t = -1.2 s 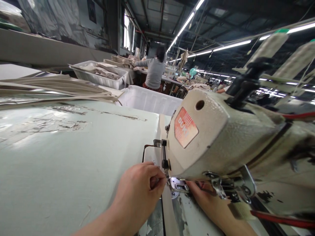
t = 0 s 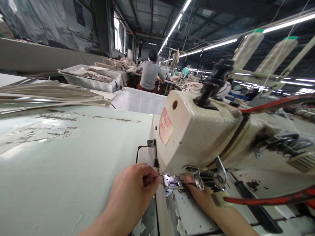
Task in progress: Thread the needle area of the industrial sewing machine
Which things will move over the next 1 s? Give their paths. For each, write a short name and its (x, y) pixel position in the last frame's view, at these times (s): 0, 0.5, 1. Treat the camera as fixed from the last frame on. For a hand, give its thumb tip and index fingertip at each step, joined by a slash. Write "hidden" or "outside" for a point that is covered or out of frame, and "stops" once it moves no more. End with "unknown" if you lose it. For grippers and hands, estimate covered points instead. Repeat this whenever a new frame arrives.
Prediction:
left hand: (154, 179)/(153, 189) (152, 182)/(153, 190) (150, 186)/(149, 194)

